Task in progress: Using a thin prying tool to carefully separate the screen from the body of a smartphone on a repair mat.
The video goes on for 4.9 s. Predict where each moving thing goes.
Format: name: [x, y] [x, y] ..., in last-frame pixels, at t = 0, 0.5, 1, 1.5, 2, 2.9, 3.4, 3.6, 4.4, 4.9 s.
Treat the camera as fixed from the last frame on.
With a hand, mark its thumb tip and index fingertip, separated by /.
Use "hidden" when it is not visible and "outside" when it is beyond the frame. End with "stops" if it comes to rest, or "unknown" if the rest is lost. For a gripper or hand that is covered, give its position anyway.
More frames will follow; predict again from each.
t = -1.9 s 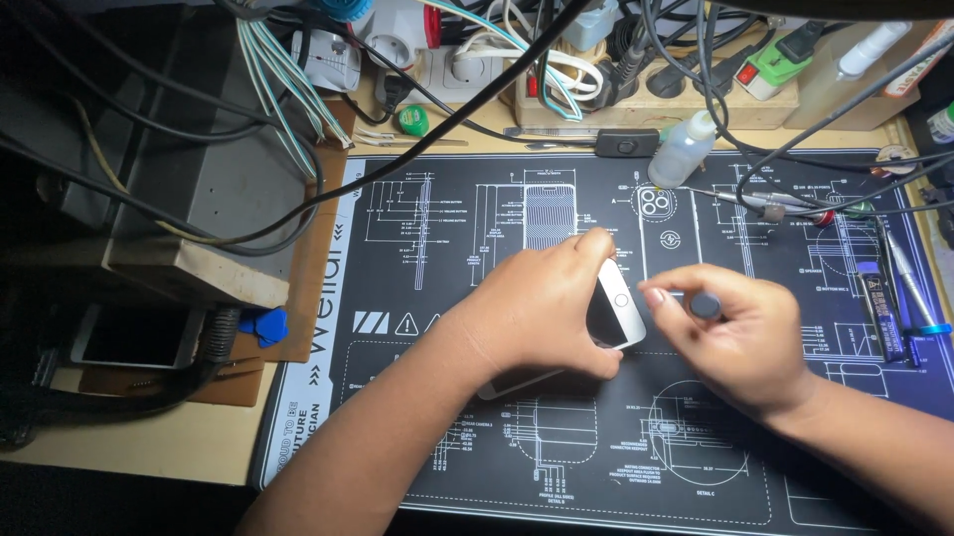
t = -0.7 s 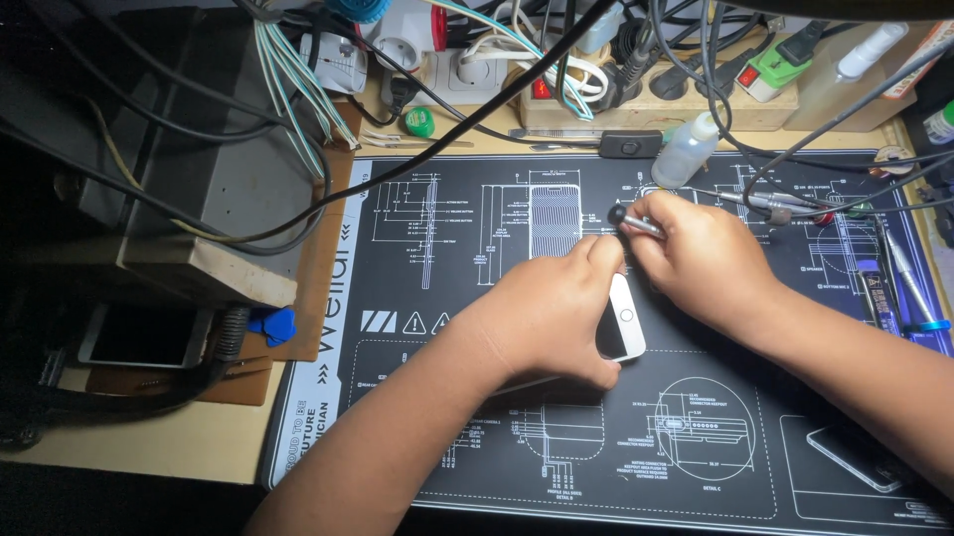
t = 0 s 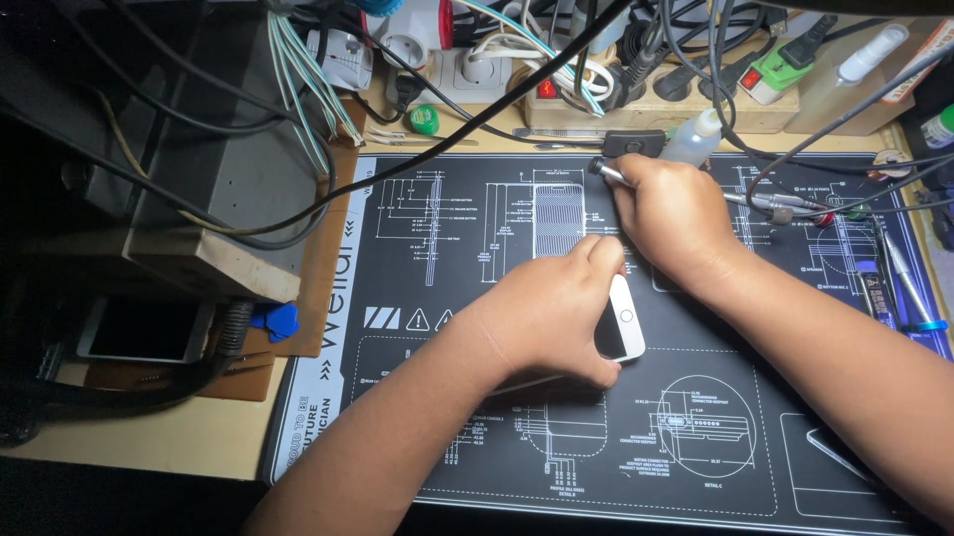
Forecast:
white smartphone: [560, 337] [561, 338] [558, 338] [544, 337] [537, 336] [529, 310] [537, 286] [543, 284] [565, 286] [567, 282]
silver precision screwdriver with black cap: [635, 188] [648, 189] [667, 240] [675, 249] stops
thin flat pry tool with QR code: [882, 308] [882, 308] [882, 308] [878, 311] [876, 312] [679, 279] [694, 235] [724, 228] [699, 219] [713, 195]
left hand: [608, 367]/[618, 277] [605, 367]/[615, 277] [607, 378]/[599, 295] [602, 392]/[622, 294] [595, 388]/[623, 288] [585, 347]/[578, 263] [602, 288]/[560, 219] [613, 283]/[562, 210] [627, 290]/[581, 216] [640, 276]/[580, 196]
right hand: [627, 184]/[613, 175] [638, 183]/[628, 176] [651, 243]/[657, 234] [728, 285]/[727, 259] [856, 291]/[883, 293] [671, 279]/[660, 268] [662, 240]/[677, 231] [685, 232]/[701, 224] [663, 250]/[671, 227] [677, 229]/[681, 210]

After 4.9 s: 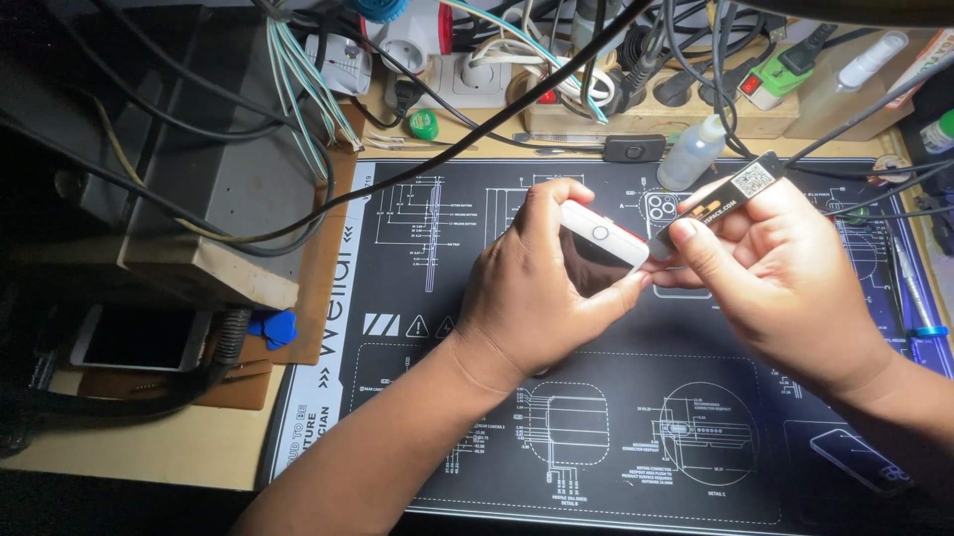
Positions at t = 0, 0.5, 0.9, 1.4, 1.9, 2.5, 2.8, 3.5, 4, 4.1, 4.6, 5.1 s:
white smartphone: [566, 290] [547, 325] [549, 327] [549, 323] [547, 324] [543, 330] [534, 335] [522, 338] [516, 340] [516, 341] [513, 345] [515, 349]
thin flat pry tool with QR code: [715, 204] [657, 244] [657, 240] [656, 241] [648, 241] [642, 249] [627, 266] [627, 261] [624, 263] [625, 263] [621, 264] [630, 268]
left hand: [640, 285]/[580, 203] [612, 300]/[570, 248] [614, 314]/[576, 252] [617, 327]/[592, 256] [617, 328]/[600, 269] [617, 325]/[606, 269] [595, 338]/[596, 282] [596, 326]/[588, 281] [592, 323]/[572, 281] stops
right hand: [677, 237]/[681, 217] [633, 261]/[639, 246] [637, 267]/[636, 249] [641, 275]/[630, 256] [638, 272]/[623, 253] [625, 280]/[610, 256] [614, 292]/[601, 269] [609, 286]/[600, 273] [604, 283]/[591, 270] [606, 285]/[593, 272] [603, 286]/[585, 276] [607, 290]/[611, 279]

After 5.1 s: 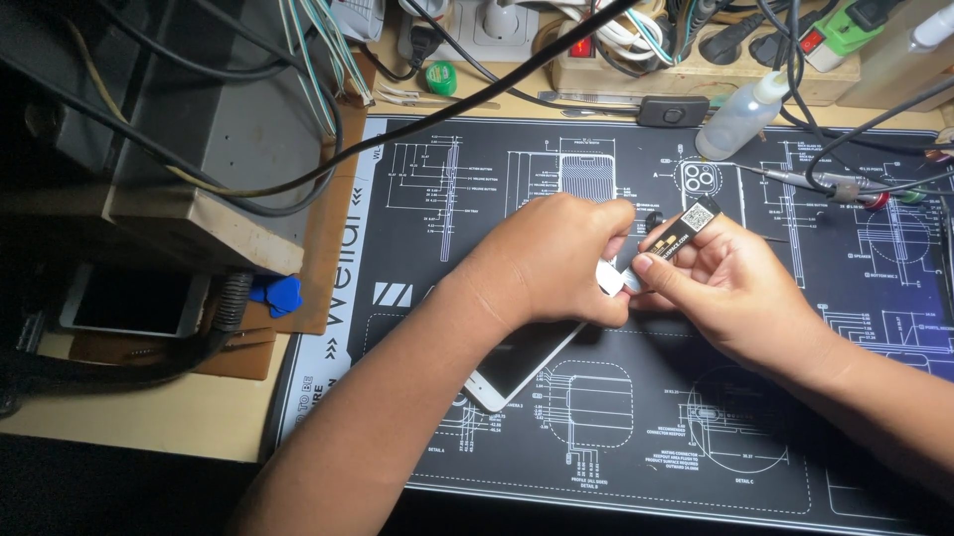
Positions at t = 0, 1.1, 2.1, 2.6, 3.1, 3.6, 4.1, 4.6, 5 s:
white smartphone: [537, 325] [560, 318] [613, 326] [614, 323] [616, 306] [618, 296] [622, 275] [609, 256] [587, 268]
thin flat pry tool with QR code: [672, 240] [675, 219] [849, 230] [848, 254] [792, 248] [782, 221] [731, 227] [711, 207] [679, 225]
left hand: [620, 305]/[602, 258] [644, 280]/[608, 232] [719, 278]/[692, 246] [690, 250]/[674, 259] [701, 243]/[679, 220] [688, 223]/[666, 224] [694, 227]/[649, 202] [673, 191]/[635, 147] [640, 187]/[601, 159]
right hand: [639, 264]/[643, 252] [650, 246]/[641, 227] [746, 275]/[770, 235] [743, 279]/[806, 235] [711, 281]/[742, 240] [715, 266]/[718, 233] [684, 265]/[679, 243] [670, 243]/[661, 202] [647, 259]/[635, 216]

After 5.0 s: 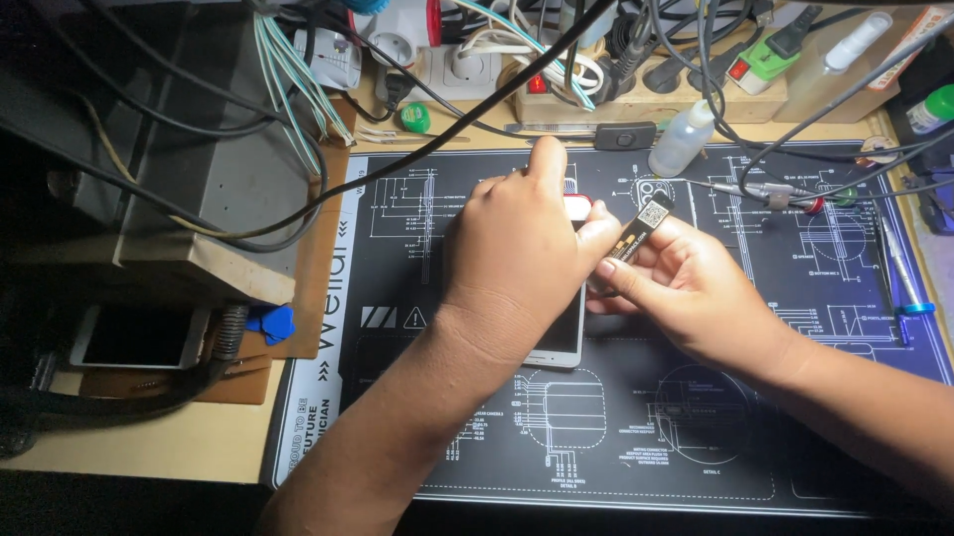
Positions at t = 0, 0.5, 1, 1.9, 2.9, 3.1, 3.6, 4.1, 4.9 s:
white smartphone: [549, 283] [532, 317] [530, 323] [529, 328] [526, 330] [525, 329] [525, 330] stops
thin flat pry tool with QR code: [629, 240] [605, 263] [613, 261] [603, 280] [593, 297] [591, 296] [589, 325] [589, 336] [618, 281]
left hand: [589, 209]/[552, 187] [567, 240]/[538, 209] [567, 248]/[536, 215] [565, 248]/[535, 221] [562, 250]/[533, 225] [559, 244]/[532, 223] [559, 244]/[532, 224] [568, 248]/[528, 231] [575, 260]/[529, 233]
right hand: [602, 272]/[592, 233] [580, 288]/[579, 276] [583, 277]/[584, 272] [575, 306]/[577, 294] [568, 326]/[564, 308] [565, 325]/[562, 308] [563, 359]/[565, 347] [567, 367]/[570, 362] [622, 318]/[647, 265]

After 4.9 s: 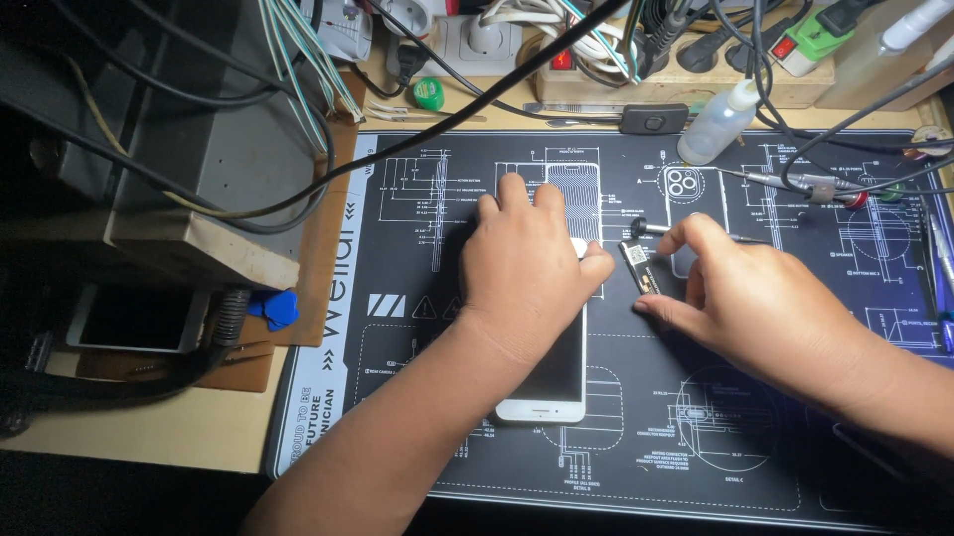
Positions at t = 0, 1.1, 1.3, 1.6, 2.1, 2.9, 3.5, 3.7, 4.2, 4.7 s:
white smartphone: [543, 331] [602, 334] [606, 337] [604, 341] [616, 336] [636, 327] [648, 318] [649, 318] [657, 303] [669, 284]
left hand: [596, 250]/[549, 220] [577, 221]/[562, 237] [558, 227]/[541, 250] [560, 238]/[535, 268] [569, 234]/[561, 271] [596, 227]/[590, 250] [608, 250]/[604, 274] [609, 255]/[605, 278] [607, 280]/[595, 303] [601, 306]/[577, 341]
right hand: [646, 313]/[675, 258] [647, 278]/[615, 250] [652, 280]/[619, 266] [650, 288]/[618, 278] [673, 282]/[642, 269] [706, 281]/[680, 259] [723, 278]/[705, 250] [725, 277]/[707, 249] [735, 263]/[715, 240] [738, 242]/[724, 216]

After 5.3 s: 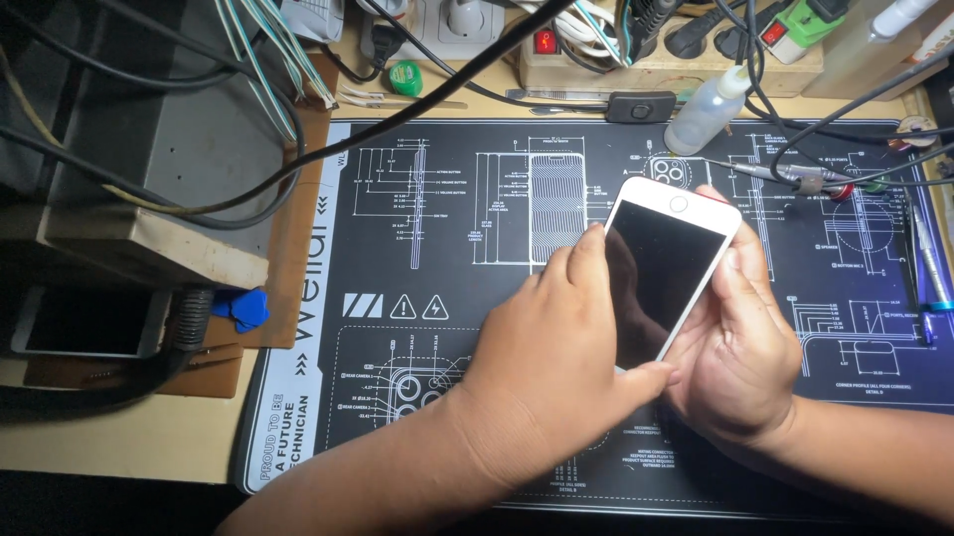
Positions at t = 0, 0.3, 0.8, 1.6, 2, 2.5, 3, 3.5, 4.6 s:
white smartphone: [653, 283] [629, 277] [524, 277] [527, 298] [536, 303] [544, 312] stops
left hand: [669, 378]/[596, 231] [641, 352]/[586, 222] [503, 339]/[506, 256] [501, 344]/[524, 278] [508, 344]/[529, 280] [494, 356]/[515, 283] [481, 372]/[489, 277] [520, 361]/[534, 288] [536, 358]/[540, 289]
right hand: [728, 255]/[709, 192] [710, 262]/[709, 193] [602, 304]/[604, 243] [622, 351]/[627, 297] [584, 369]/[587, 242] [577, 364]/[572, 263] [580, 363]/[570, 265] [574, 372]/[565, 269] [576, 370]/[571, 275]

